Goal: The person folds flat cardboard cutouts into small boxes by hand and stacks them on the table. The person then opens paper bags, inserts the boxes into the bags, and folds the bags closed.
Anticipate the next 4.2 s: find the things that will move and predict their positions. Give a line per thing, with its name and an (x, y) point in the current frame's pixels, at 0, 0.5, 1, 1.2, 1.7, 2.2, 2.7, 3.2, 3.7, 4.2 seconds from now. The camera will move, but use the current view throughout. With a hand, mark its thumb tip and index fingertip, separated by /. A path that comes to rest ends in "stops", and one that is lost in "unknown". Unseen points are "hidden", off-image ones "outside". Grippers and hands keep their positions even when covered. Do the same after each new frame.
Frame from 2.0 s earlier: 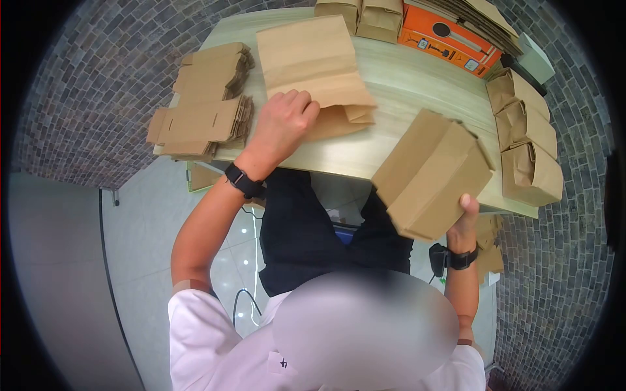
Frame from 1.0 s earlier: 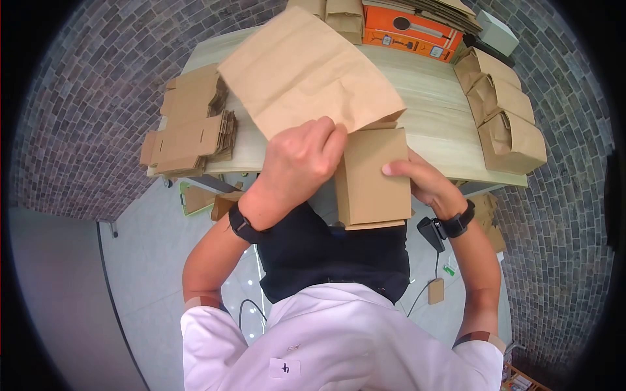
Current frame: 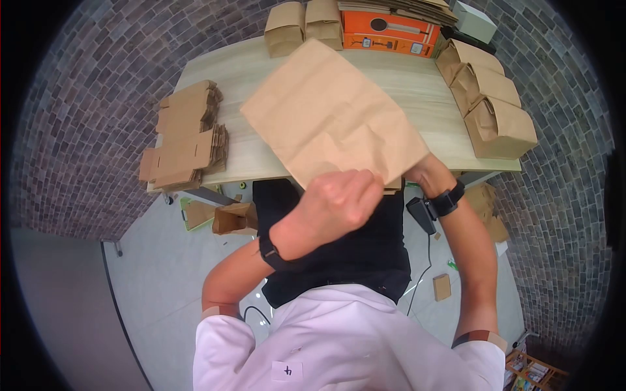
brown paper bag: (333, 117) (372, 141) (362, 151) (359, 134) (365, 138) (343, 90) (293, 64) (324, 72) (349, 74) (351, 89)
left hand: (366, 190)/(376, 178) (341, 160)/(332, 123) (284, 111)/(288, 114) (272, 114)/(287, 120) (274, 124)/(305, 119) (258, 132)/(313, 117) (275, 118)/(313, 101) (255, 122)/(230, 87) (308, 112)/(297, 81) (310, 88)/(295, 59)
right hand: (384, 128)/(369, 126) (368, 133)/(357, 116) (374, 217)/(363, 189) (294, 138)/(290, 122) (398, 177)/(386, 155) (273, 56)/(282, 57) (330, 48)/(314, 41) (407, 68)/(403, 58) (423, 75)/(421, 31) (399, 80)/(400, 56)

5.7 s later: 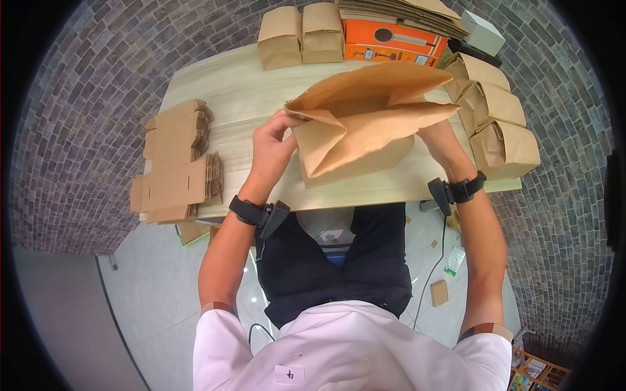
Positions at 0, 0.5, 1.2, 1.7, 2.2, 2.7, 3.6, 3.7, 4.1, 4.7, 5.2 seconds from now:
brown paper bag: (364, 125) (357, 125) (364, 142) (364, 154) (363, 146) (348, 154) (339, 142) (331, 146) (333, 150) (343, 154) (348, 155)
left hand: (307, 131)/(306, 129) (313, 135)/(313, 115) (308, 138)/(291, 90) (313, 139)/(321, 123) (315, 140)/(325, 112) (310, 148)/(312, 145) (315, 170)/(307, 106) (298, 160)/(291, 104) (288, 141)/(300, 117) (300, 156)/(288, 114) (304, 148)/(308, 119)
right hand: (398, 121)/(394, 108) (397, 126)/(390, 110) (400, 122)/(402, 88) (404, 131)/(387, 116) (401, 124)/(390, 94) (416, 123)/(390, 107) (381, 167)/(356, 112) (383, 166)/(357, 112) (396, 158)/(352, 117) (403, 150)/(360, 108) (396, 159)/(364, 94)

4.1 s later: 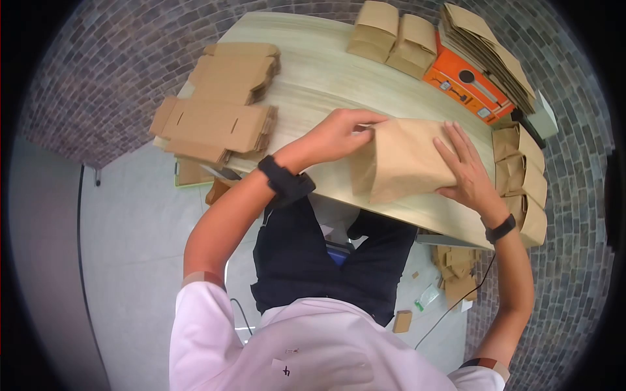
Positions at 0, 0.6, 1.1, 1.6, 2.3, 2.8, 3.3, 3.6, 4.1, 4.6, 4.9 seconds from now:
brown paper bag: (403, 160) (407, 167) (414, 171) (425, 173) (434, 154) (442, 165) (460, 161) (454, 179) (436, 186) (434, 180) (434, 173)
left hand: (369, 132)/(387, 115) (373, 152)/(375, 107) (380, 146)/(395, 121) (376, 130)/(397, 121) (379, 113)/(375, 90) (407, 147)/(403, 126) (417, 164)/(408, 156) (402, 181)/(407, 158) (391, 176)/(401, 147) (396, 159)/(394, 134) (395, 157)/(380, 109)
right hand: (445, 191)/(433, 140) (451, 186)/(441, 135) (445, 192)/(450, 126) (486, 159)/(486, 127) (489, 158)/(487, 143) (502, 174)/(505, 160) (492, 183)/(510, 170) (484, 190)/(510, 160) (469, 179)/(488, 146) (461, 173)/(460, 147) (462, 173)/(459, 150)

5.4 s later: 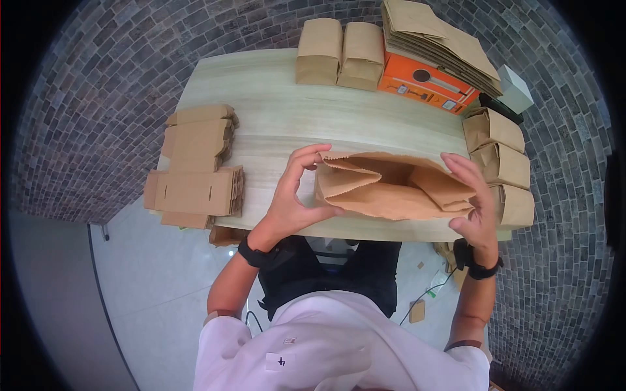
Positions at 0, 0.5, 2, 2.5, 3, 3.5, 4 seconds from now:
brown paper bag: (386, 191) (373, 166) (383, 163) (382, 161) (388, 152) (388, 157) (379, 152)
left hand: (339, 204)/(326, 160) (346, 151)/(340, 137) (348, 131)/(351, 133) (308, 88)/(319, 91) (309, 77)/(321, 76) (291, 68)/(311, 69) (310, 44)/(313, 42)
right hand: (440, 211)/(448, 162) (459, 138)/(457, 118) (448, 189)/(442, 155) (449, 174)/(436, 178) (464, 184)/(441, 183) (470, 191)/(463, 196) (456, 192)/(451, 187)

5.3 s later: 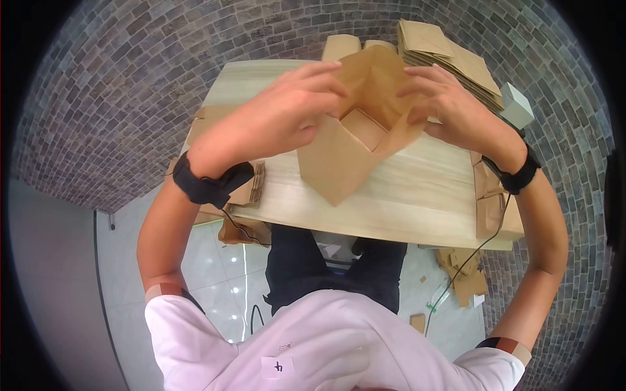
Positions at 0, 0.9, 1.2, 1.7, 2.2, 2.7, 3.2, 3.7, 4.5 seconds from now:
brown paper bag: (352, 132) (385, 158) (378, 157) (371, 176) (367, 187) (364, 189) (364, 180) (361, 176) (350, 176)
left hand: (309, 120)/(321, 116) (331, 196)/(320, 149) (331, 180)/(319, 148) (330, 171)/(324, 141) (331, 170)/(339, 165) (342, 179)/(351, 142) (329, 196)/(358, 151) (322, 191)/(348, 145) (336, 168)/(320, 134)
right hand: (425, 124)/(414, 119) (425, 203)/(439, 158) (411, 190)/(418, 152) (406, 184)/(409, 150) (396, 186)/(392, 167) (406, 181)/(389, 165) (374, 197)/(369, 148) (382, 201)/(369, 148) (378, 200)/(371, 148)

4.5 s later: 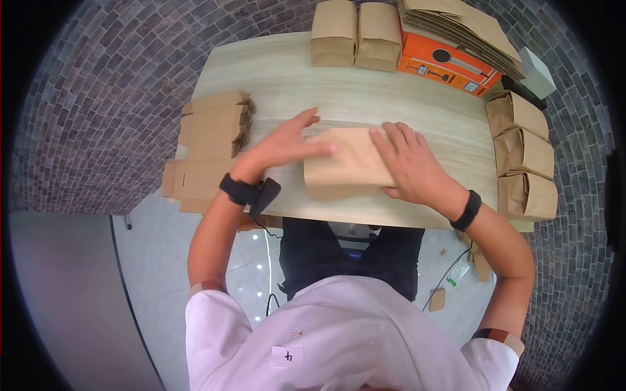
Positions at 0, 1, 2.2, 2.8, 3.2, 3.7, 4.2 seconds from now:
brown paper bag: (354, 162) (349, 166) (344, 177) (352, 169) (361, 159) (369, 160) (250, 14)
left hand: (335, 156)/(317, 115) (315, 147)/(329, 133) (323, 145)/(333, 138) (329, 149)/(332, 131) (344, 187)/(342, 119) (337, 186)/(357, 123) (245, 30)/(211, 7)
right hand: (388, 186)/(376, 129) (390, 188)/(370, 131) (372, 197)/(356, 133) (354, 190)/(338, 137) (367, 186)/(352, 134) (395, 182)/(375, 128) (425, 207)/(442, 166)

